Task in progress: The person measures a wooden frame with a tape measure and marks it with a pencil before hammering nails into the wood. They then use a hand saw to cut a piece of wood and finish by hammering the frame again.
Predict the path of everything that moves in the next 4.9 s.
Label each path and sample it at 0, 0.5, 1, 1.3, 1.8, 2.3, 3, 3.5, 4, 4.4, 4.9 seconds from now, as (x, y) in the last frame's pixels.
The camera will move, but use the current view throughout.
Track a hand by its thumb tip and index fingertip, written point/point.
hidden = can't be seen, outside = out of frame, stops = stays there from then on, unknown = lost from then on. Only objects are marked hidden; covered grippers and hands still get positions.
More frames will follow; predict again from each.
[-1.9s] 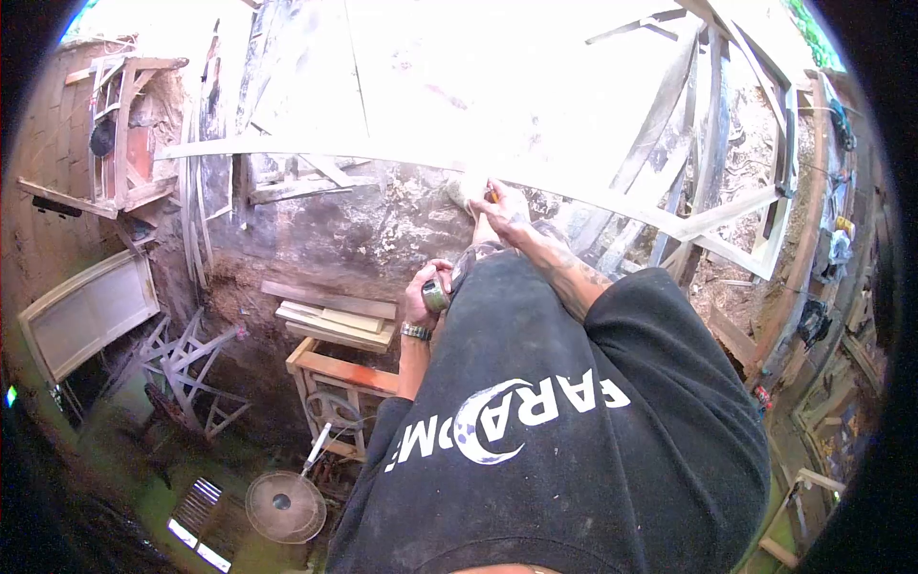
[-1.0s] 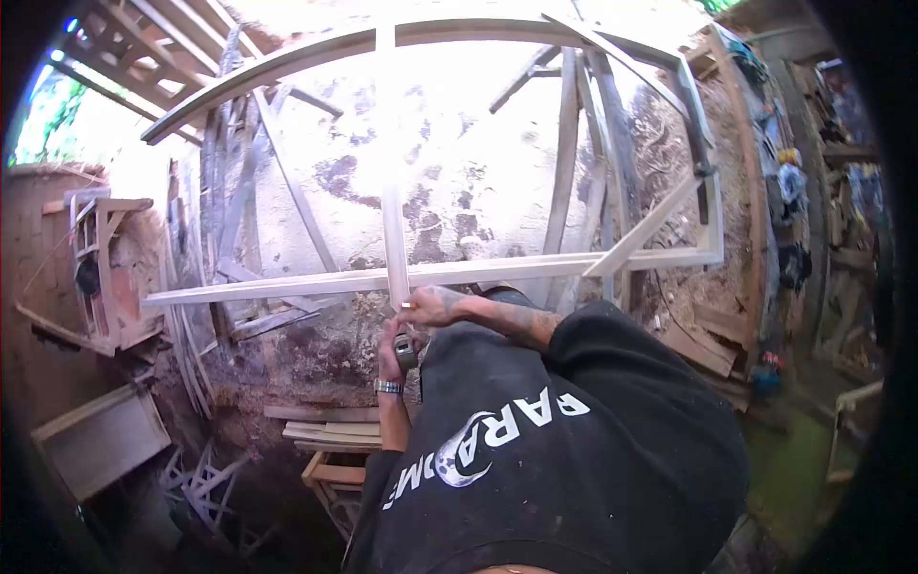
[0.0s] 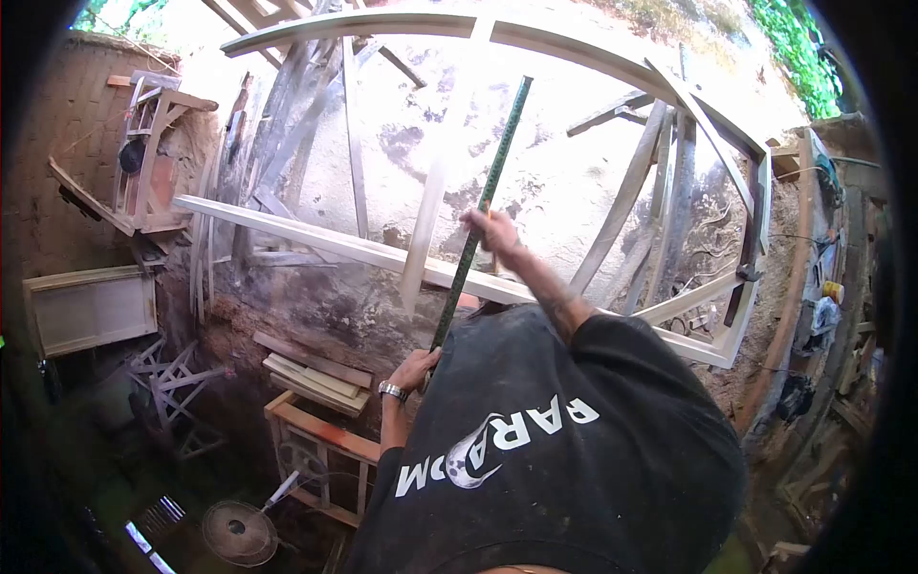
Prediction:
green tape measure: (427, 376) (413, 383) (417, 361) stops
yellow pencil: (492, 237) (492, 167) (488, 170) (491, 168) (495, 168) (464, 185) (433, 240) (452, 255) stops
left hand: (439, 350)/(436, 368) (414, 367)/(415, 383) (421, 345)/(425, 363) stops
right hand: (475, 205)/(467, 217) (472, 121)/(468, 132) (466, 129)/(468, 140) (466, 127)/(469, 140) (467, 134)/(470, 139) (488, 160)/(467, 179) (415, 240)/(410, 250) (431, 270)/(432, 263) stops

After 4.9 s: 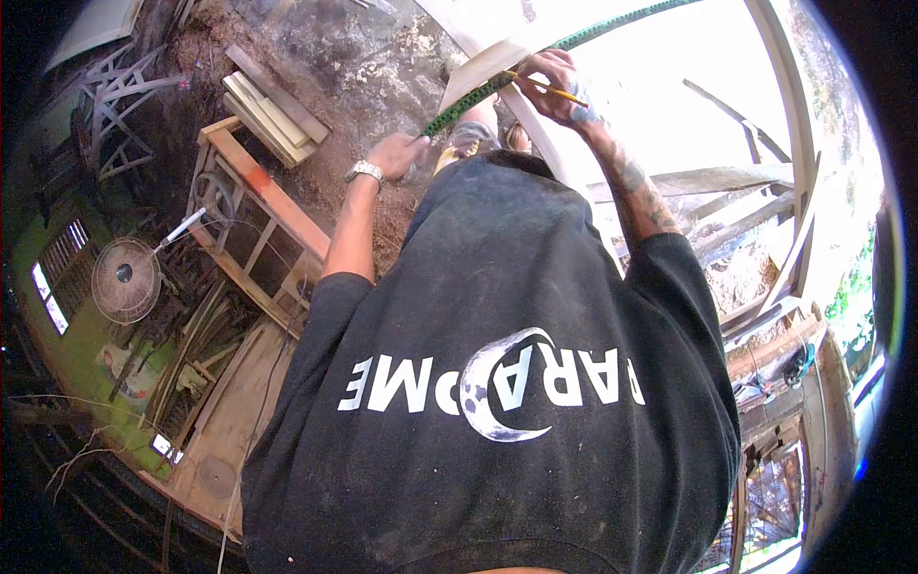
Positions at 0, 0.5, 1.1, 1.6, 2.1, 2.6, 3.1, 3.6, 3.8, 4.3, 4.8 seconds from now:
green tape measure: (412, 168) (412, 167) (411, 169) (410, 167) (408, 165) (407, 205) (439, 162) (550, 211) (597, 268) (632, 372) (646, 374)
yellow pencil: (549, 89) (550, 89) (578, 97) (591, 120) (617, 139) (633, 131) (613, 191) (580, 269) (601, 287) (632, 384) (638, 386)
left hand: (426, 141)/(418, 160) (427, 141)/(417, 161) (427, 140)/(418, 161) (428, 140)/(421, 159) (428, 142)/(420, 159) (442, 185)/(434, 195) (481, 157)/(464, 162) (596, 216)/(567, 223) (636, 249)/(614, 257) (638, 265)/(646, 254) (643, 214)/(643, 212)
right hand: (521, 82)/(525, 75) (521, 81)/(528, 76) (544, 81)/(549, 77) (562, 104)/(568, 101) (591, 111)/(585, 112) (630, 116)/(602, 106) (664, 199)/(643, 182) (582, 269)/(568, 254) (581, 291)/(594, 279) (637, 377)/(632, 369) (645, 381)/(637, 379)

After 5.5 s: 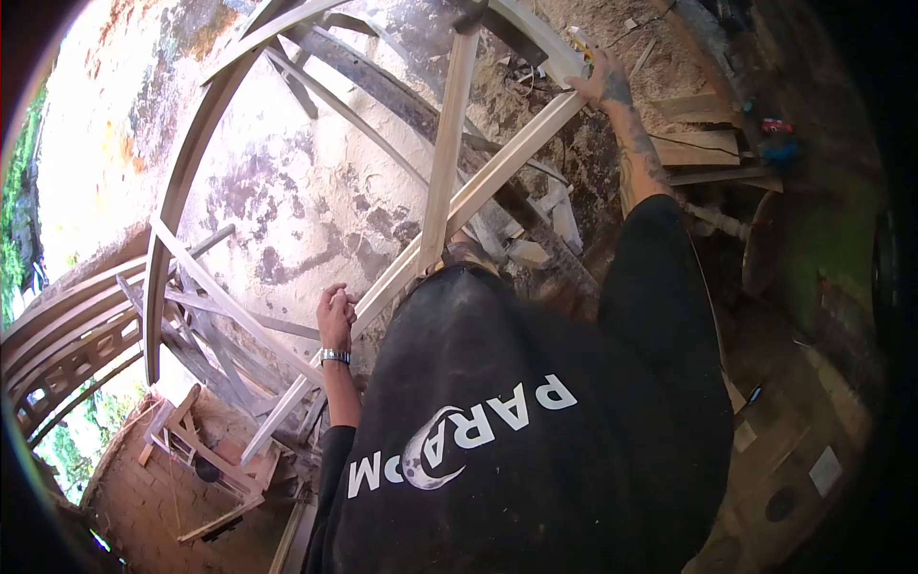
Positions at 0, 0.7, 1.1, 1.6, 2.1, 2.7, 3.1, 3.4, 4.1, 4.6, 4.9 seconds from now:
yellow pencil: (590, 57) (576, 168) (569, 244) (576, 247) hidden hidden hidden hidden hidden hidden hidden
black claw hammer: (470, 14) hidden hidden hidden (470, 25) outside (369, 221) (310, 363) (298, 394) (296, 408) (303, 388)
left hand: (342, 290)/(346, 284) (360, 306)/(358, 299) (369, 309)/(373, 311) (362, 305)/(366, 304) (359, 334)/(365, 331) (331, 402)/(332, 400) (307, 390)/(304, 387) stops
right hand: (570, 77)/(593, 48) (579, 182)/(583, 176) (571, 251)/(574, 243) (584, 236)/(583, 231) (463, 48)/(466, 43) (422, 15)/outside (340, 261)/(340, 241) (289, 384)/(295, 382) (309, 404)/(307, 395) (313, 416)/(309, 410) (318, 393)/(317, 385)

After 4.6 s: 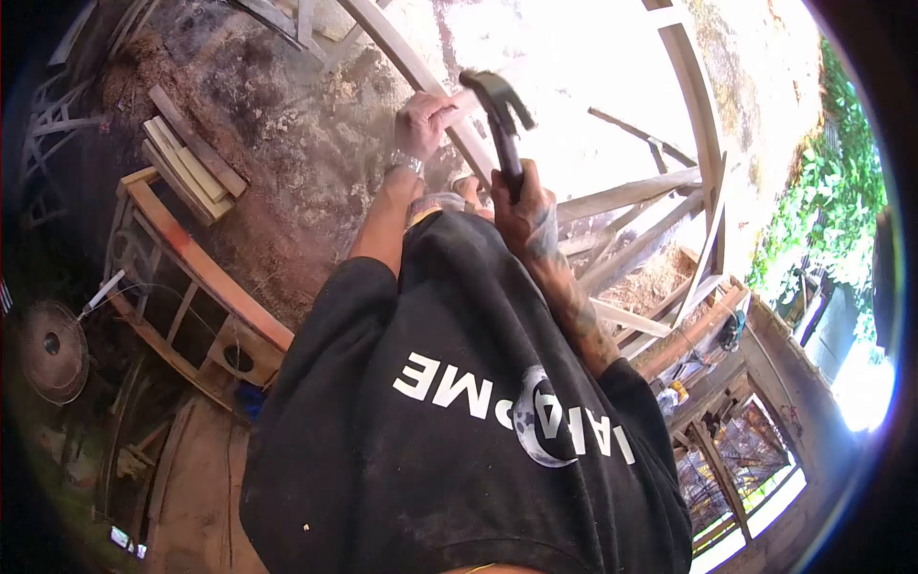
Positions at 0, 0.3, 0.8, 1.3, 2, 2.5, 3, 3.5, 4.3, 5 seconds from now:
black claw hammer: (503, 136) (502, 138) (546, 176) (541, 158) (528, 151) (512, 135) (524, 135) (587, 183) (518, 129) (475, 146)
left hand: (432, 112)/(450, 101) (444, 108)/(453, 102) (450, 130)/(464, 88) (443, 125)/(460, 91) (449, 124)/(461, 93) (448, 125)/(460, 94) (444, 121)/(449, 90) (445, 119)/(449, 88) (437, 125)/(433, 71) (442, 125)/(435, 70)
right hand: (497, 176)/(509, 174) (504, 176)/(512, 177) (531, 184)/(537, 186) (530, 174)/(534, 169) (521, 183)/(532, 177) (504, 174)/(516, 164) (504, 175)/(517, 171) (512, 184)/(519, 188) (496, 168)/(506, 168) (481, 180)/(490, 177)

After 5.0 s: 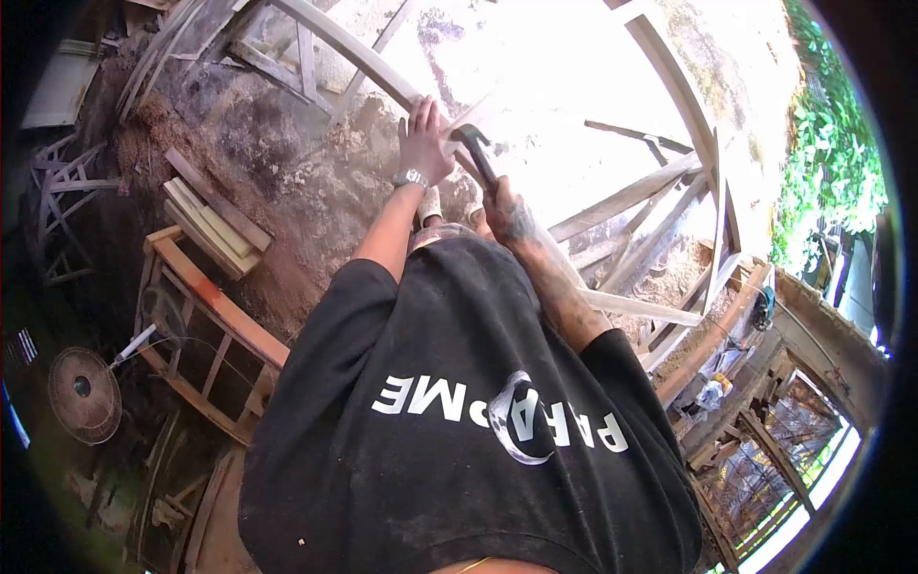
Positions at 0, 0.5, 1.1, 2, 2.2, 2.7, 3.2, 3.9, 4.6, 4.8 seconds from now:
black claw hammer: (480, 161) (491, 155) (513, 188) (547, 314) (502, 357) (440, 387) (399, 405) (473, 469) (605, 461) (608, 455)
left hand: (449, 148)/(434, 99) (449, 148)/(437, 101) (464, 116)/(456, 114) (470, 108)/(463, 109) (467, 114)/(458, 113) (467, 110)/(456, 106) (461, 92)/(444, 90) (555, 385)/(559, 383) (672, 405)/(680, 398) (708, 377)/(714, 376)
right hand: (491, 190)/(499, 187) (493, 194)/(504, 188) (520, 213)/(526, 210) (538, 320)/(542, 320) (492, 354)/(493, 358) (375, 383)/(361, 381) (398, 405)/(393, 403) (479, 466)/(472, 463) (606, 454)/(600, 462) (608, 449)/(604, 458)

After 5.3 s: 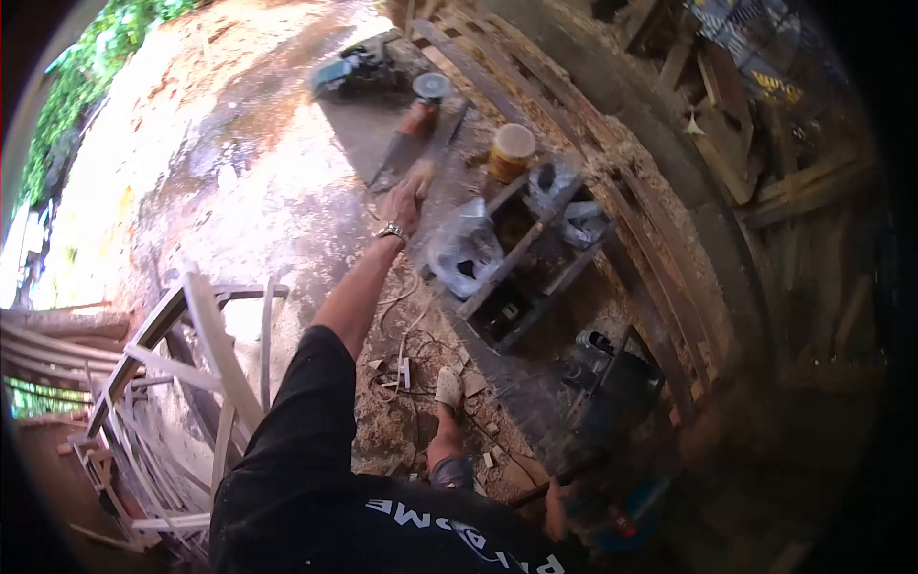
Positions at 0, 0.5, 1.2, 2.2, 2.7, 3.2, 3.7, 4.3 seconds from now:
hand saw with wooden handle: (438, 151) (313, 443) outside (175, 520) (183, 519) (183, 524) (191, 534) (190, 538)
left hand: (419, 196)/(423, 184) (302, 545)/(299, 535) outside outside (200, 568)/(203, 566) (220, 571)/(223, 570) stops
right hand: (556, 475)/(579, 479) (395, 525)/(390, 511) outside (178, 535)/(186, 544) (184, 539)/(189, 547) (185, 539)/(190, 547) (195, 547)/(200, 555) (196, 548)/(201, 555)

